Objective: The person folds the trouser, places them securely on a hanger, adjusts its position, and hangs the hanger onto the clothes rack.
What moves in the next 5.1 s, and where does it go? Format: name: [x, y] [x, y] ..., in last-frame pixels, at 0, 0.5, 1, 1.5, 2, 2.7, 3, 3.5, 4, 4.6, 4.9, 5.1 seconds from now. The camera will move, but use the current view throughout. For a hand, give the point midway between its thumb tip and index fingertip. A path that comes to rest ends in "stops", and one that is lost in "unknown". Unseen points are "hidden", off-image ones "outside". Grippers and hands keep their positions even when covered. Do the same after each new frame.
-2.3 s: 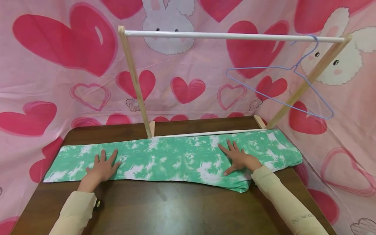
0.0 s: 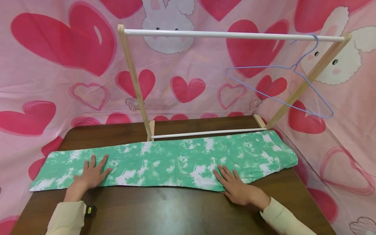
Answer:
green and white tie-dye trousers: [170, 163] [170, 163] [171, 163] [170, 163] [178, 163] [190, 163] [195, 161] [205, 159] [208, 158] [209, 157] [209, 157] [211, 156]
left hand: [107, 162] [59, 170] [37, 176] [36, 169] [63, 151] [102, 145] [125, 145] [166, 152] [172, 164] [155, 159] [148, 161] [144, 163]

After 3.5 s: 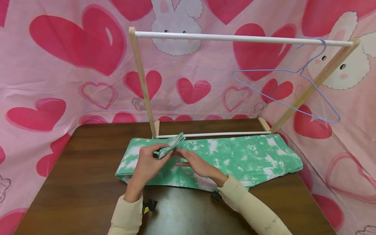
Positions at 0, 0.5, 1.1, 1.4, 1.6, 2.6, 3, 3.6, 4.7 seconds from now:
green and white tie-dye trousers: [209, 160] [212, 159] [212, 158] [213, 158] [215, 157] [214, 166] [210, 167] [212, 165] [215, 164]
left hand: [170, 151] [176, 164] [159, 159] [152, 160] [149, 162] [136, 166] [131, 164] [138, 168] [144, 168]
right hand: [173, 150] [173, 152] [173, 153] [178, 154] [184, 153] [197, 152] [197, 153] [204, 152] [211, 142]

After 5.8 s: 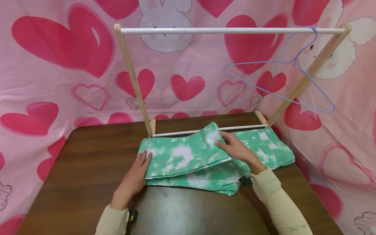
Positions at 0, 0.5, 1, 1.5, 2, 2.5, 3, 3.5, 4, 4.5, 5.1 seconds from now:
left hand: [146, 166] [150, 165] [152, 165] [155, 164] [158, 166] [159, 166] [157, 168] [166, 172] [168, 172] [171, 171] [158, 157]
right hand: [212, 140] [218, 133] [223, 129] [226, 128] [233, 134] [244, 131] [241, 143] [248, 134] [249, 139] [250, 153] [249, 157]

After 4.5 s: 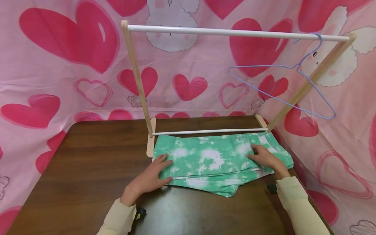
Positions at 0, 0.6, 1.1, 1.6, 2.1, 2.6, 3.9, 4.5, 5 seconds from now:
green and white tie-dye trousers: [218, 162] [218, 162] [216, 163] [203, 165] [184, 166] [169, 169] [172, 171] [178, 170] [182, 169]
left hand: [171, 170] [158, 155] [157, 154] [141, 153] [116, 152] [97, 154] [116, 164] [127, 166] [133, 171]
right hand: [249, 155] [248, 159] [247, 160] [232, 159] [213, 158] [201, 160] [202, 162] [218, 153] [229, 149]

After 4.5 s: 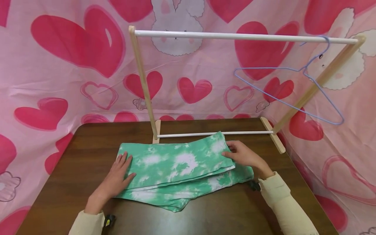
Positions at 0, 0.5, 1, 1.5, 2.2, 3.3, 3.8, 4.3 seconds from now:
left hand: [132, 167] [138, 171] [142, 171] [142, 171] [142, 172] [152, 191] [153, 198] [145, 184]
right hand: [222, 155] [232, 151] [241, 150] [242, 161] [242, 160] [241, 180] [240, 176] [240, 147]

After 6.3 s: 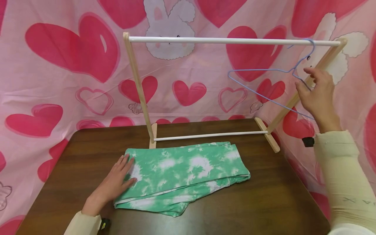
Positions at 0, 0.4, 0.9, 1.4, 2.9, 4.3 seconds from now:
blue wire hanger: [286, 87] [284, 87] [271, 89] [258, 83] [193, 147] [169, 168]
right hand: [302, 73] [296, 72] [284, 79] [270, 73] [202, 138] [177, 165]

